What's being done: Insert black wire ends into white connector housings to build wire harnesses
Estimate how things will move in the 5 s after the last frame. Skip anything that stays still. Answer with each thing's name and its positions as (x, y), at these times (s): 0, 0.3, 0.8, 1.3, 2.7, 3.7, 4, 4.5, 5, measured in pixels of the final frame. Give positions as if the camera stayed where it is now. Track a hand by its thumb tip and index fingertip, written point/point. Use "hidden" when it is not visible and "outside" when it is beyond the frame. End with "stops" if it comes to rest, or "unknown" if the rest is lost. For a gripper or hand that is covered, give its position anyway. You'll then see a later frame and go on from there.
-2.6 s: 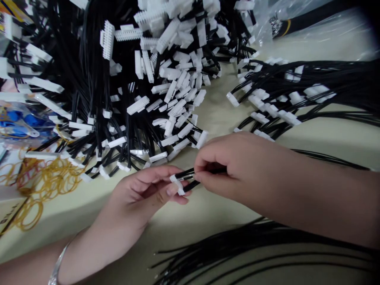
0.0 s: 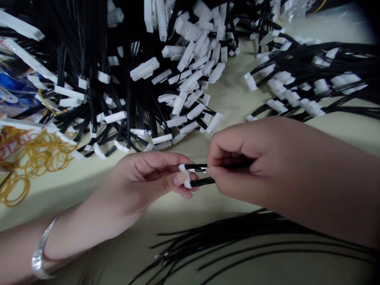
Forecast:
left hand: (192, 179)/(198, 169) (191, 180)/(199, 168) (193, 182)/(199, 170) (192, 179)/(200, 169) (191, 180)/(202, 178) (195, 183)/(199, 182) (194, 184)/(199, 174) (196, 186)/(201, 177) (196, 187)/(206, 179)
right hand: (219, 167)/(229, 181) (211, 169)/(227, 182) (215, 168)/(225, 180) (215, 172)/(227, 184) (214, 171)/(219, 183) (215, 172)/(220, 184) (213, 172)/(220, 185) (209, 175)/(220, 188) (201, 181)/(212, 192)

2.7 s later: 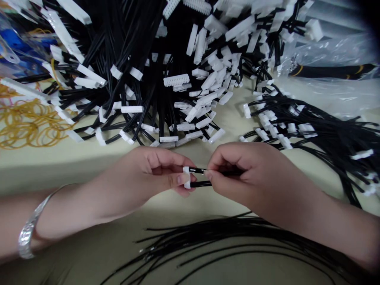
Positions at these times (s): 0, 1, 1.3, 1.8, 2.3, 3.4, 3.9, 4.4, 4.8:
left hand: (193, 179)/(202, 178) (197, 182)/(201, 181) (196, 182)/(201, 175) (197, 184)/(202, 178) (196, 186)/(205, 180) (194, 173)/(201, 171) (197, 178)/(199, 173) (197, 181)/(202, 177) (197, 177)/(200, 169)
right hand: (214, 174)/(216, 184) (214, 175)/(217, 186) (212, 175)/(216, 187) (209, 177)/(216, 189) (201, 181)/(208, 192) (217, 171)/(218, 187) (217, 176)/(223, 195) (212, 176)/(222, 195) (214, 171)/(215, 187)

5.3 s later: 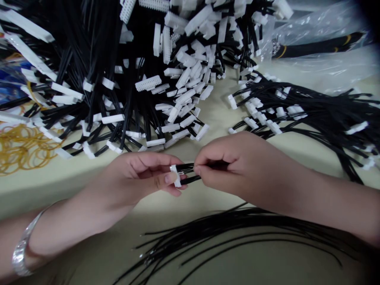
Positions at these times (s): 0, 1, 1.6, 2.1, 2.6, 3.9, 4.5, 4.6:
black wire harness with white connectors: (184, 174) (185, 177) (184, 172) (190, 179) (194, 184) (186, 182) (183, 181) (186, 179)
left hand: (183, 177)/(188, 168) (186, 182)/(189, 175) (181, 177)/(187, 168) (177, 179)/(182, 175) (176, 186)/(185, 177) (175, 186)/(186, 182) (175, 185)/(182, 180) (177, 183)/(185, 176)
right hand: (203, 167)/(207, 185) (202, 172)/(208, 189) (194, 178)/(197, 181) unknown

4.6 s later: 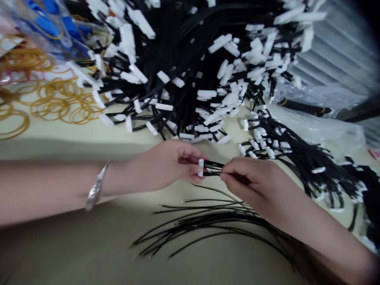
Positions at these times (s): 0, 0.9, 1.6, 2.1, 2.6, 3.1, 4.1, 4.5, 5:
black wire harness with white connectors: (210, 169) (207, 169) (210, 168) (208, 170) (206, 170) (230, 161) (209, 162) stops
left hand: (204, 169)/(210, 166) (208, 170)/(213, 170) (210, 171)/(214, 170) (209, 173)/(214, 171) (208, 171)/(214, 169) (205, 160)/(208, 156) (205, 165)/(214, 159) stops

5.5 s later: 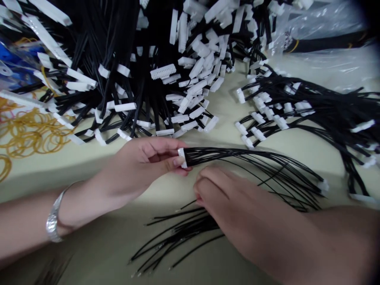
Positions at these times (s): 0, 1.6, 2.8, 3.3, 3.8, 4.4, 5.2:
black wire harness with white connectors: (223, 155) (363, 155) (201, 198) (212, 187) (220, 179) (197, 166) (196, 167)
bundle of loose black wires: (193, 224) (193, 224) (156, 252) (234, 234) stops
left hand: (190, 159)/(194, 151) (200, 249)/(226, 194) (192, 180)/(168, 197) unknown

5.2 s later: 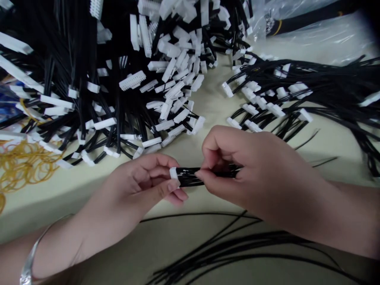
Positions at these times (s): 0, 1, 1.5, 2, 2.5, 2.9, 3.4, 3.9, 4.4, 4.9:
right hand: (210, 169)/(216, 170) (209, 175)/(218, 177) (210, 179)/(219, 181) (208, 178)/(215, 180) (212, 178)/(222, 180) (209, 175)/(215, 175) (209, 177)/(216, 177) (209, 174)/(215, 176) (205, 172)/(215, 173) (210, 170)/(207, 174)

